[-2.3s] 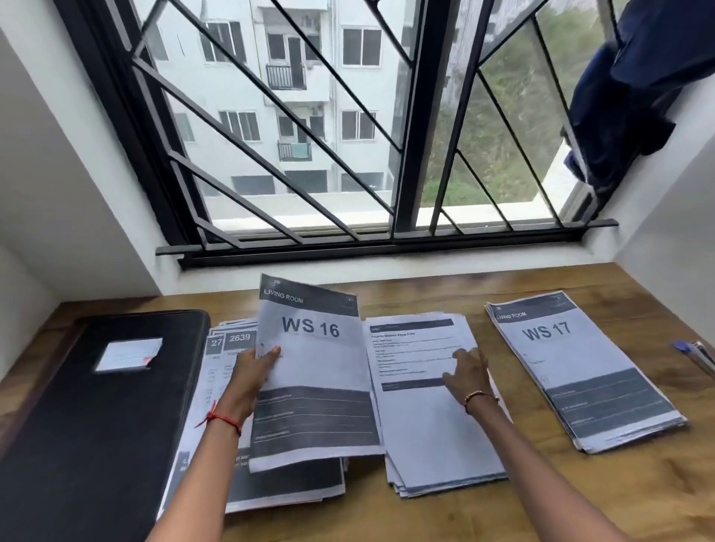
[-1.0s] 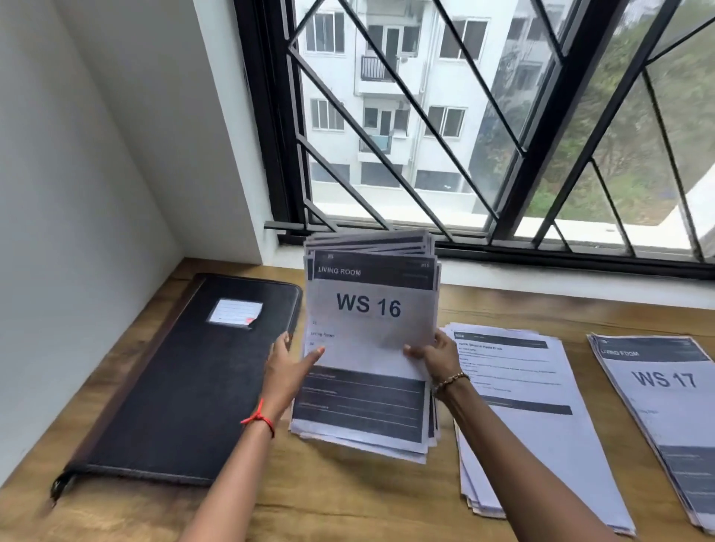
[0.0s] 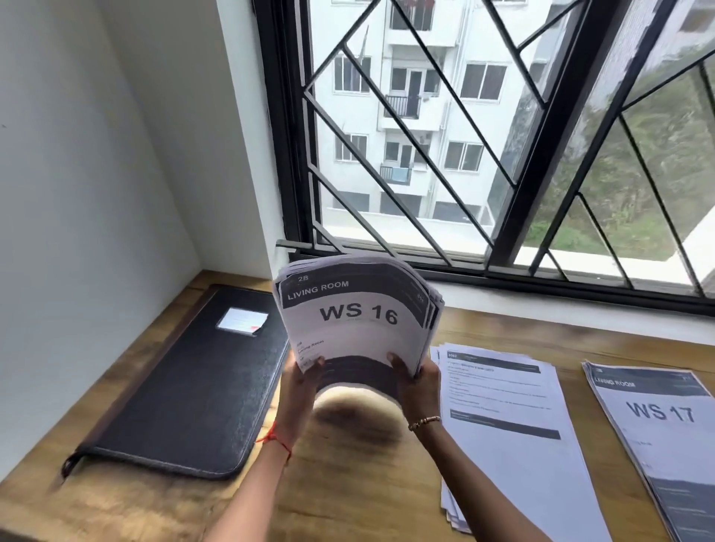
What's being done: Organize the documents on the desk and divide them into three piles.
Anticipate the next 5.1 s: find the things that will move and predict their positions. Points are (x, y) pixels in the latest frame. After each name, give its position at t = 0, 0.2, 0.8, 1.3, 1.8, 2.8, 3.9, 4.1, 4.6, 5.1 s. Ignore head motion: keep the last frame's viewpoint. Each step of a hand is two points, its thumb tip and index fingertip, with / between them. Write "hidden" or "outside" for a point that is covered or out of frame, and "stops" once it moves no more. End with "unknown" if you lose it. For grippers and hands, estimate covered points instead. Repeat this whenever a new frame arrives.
WS 16 paper stack: (357, 330) (356, 333) (354, 329) (354, 363) (346, 400) (347, 397) (344, 396) stops
left hand: (323, 362)/(324, 350) (324, 353)/(318, 339) (306, 339)/(303, 325) (308, 351)/(309, 339) (318, 366)/(305, 348) (343, 355)/(319, 315) (329, 380)/(318, 348) (310, 365)/(302, 347) (303, 379)/(299, 361) (298, 390)/(295, 371)
right hand: (388, 354)/(398, 359) (386, 355)/(401, 347) (381, 349)/(389, 356) (382, 373)/(394, 359) (390, 363)/(409, 351) (392, 334)/(409, 324) (403, 338)/(419, 339) (398, 362)/(412, 366) (388, 375)/(399, 365) (379, 394)/(400, 384)

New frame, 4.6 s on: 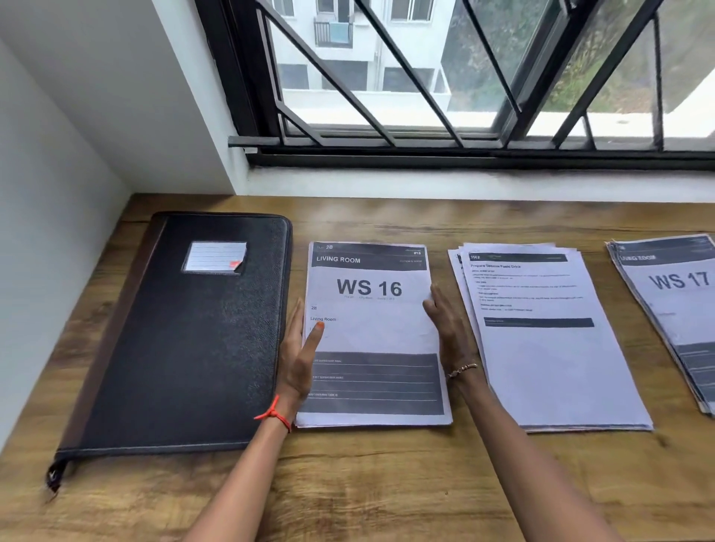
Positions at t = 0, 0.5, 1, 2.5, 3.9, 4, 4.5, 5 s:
left hand: (324, 322)/(306, 296) (322, 337)/(305, 309) (320, 334)/(306, 308) (325, 253)/(311, 245) (400, 420)/(390, 356) (399, 420)/(389, 355) (383, 422)/(354, 355) (379, 416)/(346, 354)
right hand: (420, 297)/(426, 280) (418, 323)/(432, 302) (424, 326)/(439, 305) (409, 253)/(419, 249) (379, 246)/(384, 238) (368, 249)/(372, 233) (319, 243)/(319, 237) (325, 247)/(322, 243)

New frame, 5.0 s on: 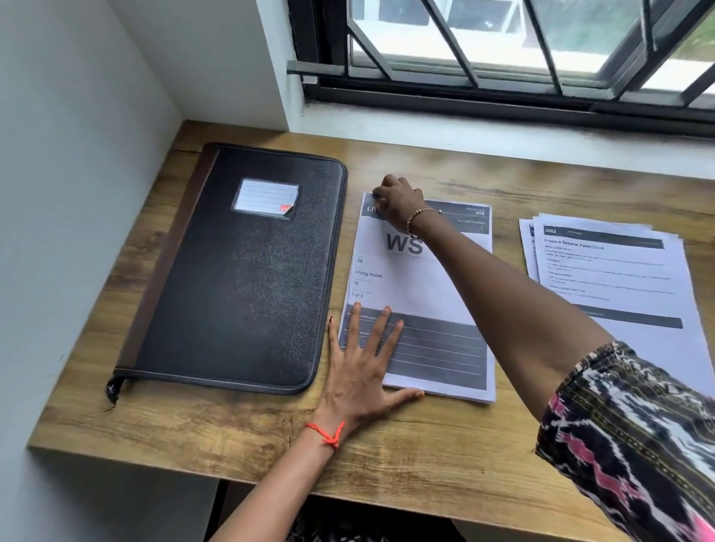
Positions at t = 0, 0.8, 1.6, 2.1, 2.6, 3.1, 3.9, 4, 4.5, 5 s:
white text-page paper stack: (620, 317) (620, 317) (620, 317) (620, 317) (620, 317) (620, 317) (620, 317) (620, 317) (616, 333) (632, 312)
left hand: (421, 386)/(392, 317) (402, 354)/(366, 316) (385, 341)/(356, 292) (379, 315)/(353, 279) (380, 317)/(351, 277) (379, 316)/(351, 277) (522, 290)/(506, 261) (544, 288)/(525, 270) (577, 285)/(575, 281) (584, 276)/(581, 247)
right hand: (381, 200)/(377, 196) (383, 307)/(378, 266) (379, 318)/(376, 289) (383, 313)/(384, 279) (447, 315)/(481, 281) (447, 316)/(487, 283) (624, 291)/(650, 287) (654, 296)/(684, 295) (654, 292)/(676, 293) (683, 282)/(686, 263)

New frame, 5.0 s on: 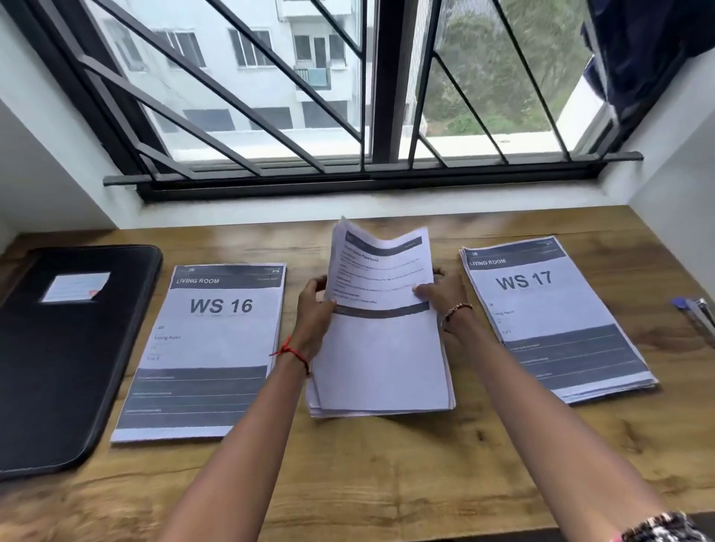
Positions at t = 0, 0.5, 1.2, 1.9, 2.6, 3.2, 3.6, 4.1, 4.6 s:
white text-page paper stack: (381, 322) (374, 257) (375, 326) (377, 327) (377, 324) (375, 324) (375, 325) (374, 325) (378, 318)
left hand: (335, 301)/(333, 279) (336, 271)/(332, 258) (318, 346)/(314, 325) (340, 384)/(312, 382) (331, 380)/(316, 388) (316, 395)/(308, 377) (302, 400)/(312, 381) (318, 330)/(308, 339) (325, 315)/(328, 301)
right hand: (415, 291)/(418, 276) (415, 255)/(426, 250) (408, 315)/(425, 292) (416, 314)/(429, 294) (417, 315)/(431, 292) (417, 316)/(433, 290) (416, 317)/(433, 289) (415, 302)/(432, 296) (416, 298)/(416, 289)

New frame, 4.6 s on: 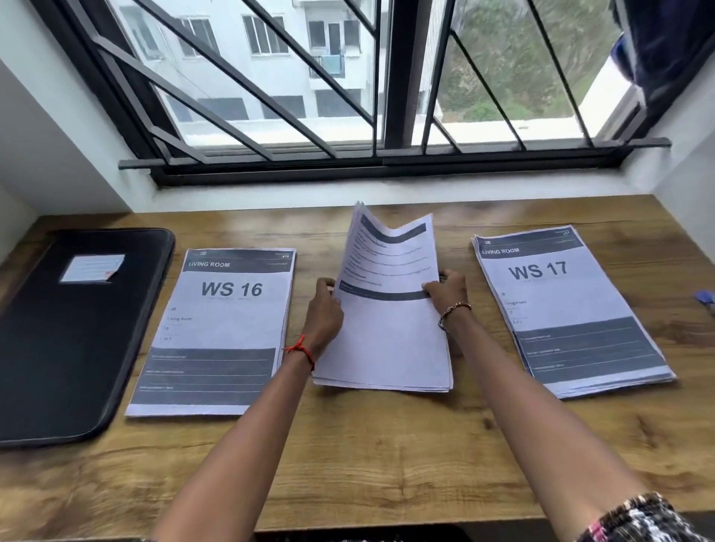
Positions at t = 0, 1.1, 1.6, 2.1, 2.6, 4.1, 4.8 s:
white text-page paper stack: (387, 304) (386, 231) (387, 289) (384, 307) (381, 309) (384, 303) (383, 301)
left hand: (333, 300)/(336, 286) (333, 260)/(335, 243) (336, 305)/(345, 297) (334, 271)/(314, 265) (336, 253)/(339, 258) (397, 383)/(398, 319) (403, 373)/(397, 304)
right hand: (426, 286)/(426, 277) (420, 254)/(423, 252) (427, 276)/(425, 270) (419, 268)/(436, 265) (416, 253)/(437, 243) (372, 238)/(377, 232) (398, 247)/(414, 225)

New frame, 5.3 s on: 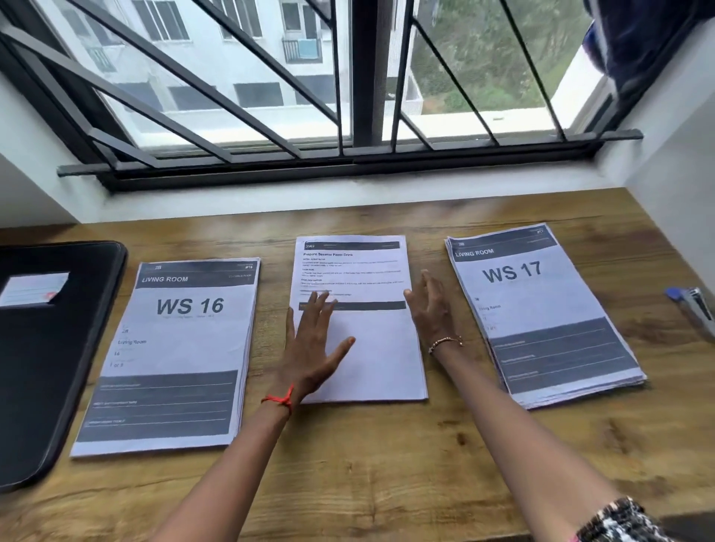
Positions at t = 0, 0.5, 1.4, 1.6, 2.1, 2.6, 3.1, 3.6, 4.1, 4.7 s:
WS 17 paper stack: (537, 312) (537, 312) (537, 312) (537, 312) (538, 314) (535, 319) (561, 278) (588, 252) (566, 252) (525, 306)
left hand: (351, 335)/(335, 297) (391, 366)/(372, 324) (463, 355)/(456, 322) (479, 329)/(461, 300) (495, 308)/(477, 308) (493, 301)/(479, 297) (511, 279)/(512, 260) (528, 278)/(528, 260) (517, 285)/(525, 269) (484, 323)/(459, 295)
right hand: (404, 289)/(423, 273) (428, 346)/(433, 320) (514, 347)/(508, 345) (563, 311)/(564, 299) (580, 286)/(584, 288) (579, 290)/(580, 299) (596, 266)/(596, 251) (628, 277)/(622, 278) (596, 276)/(602, 267) (569, 308)/(575, 283)

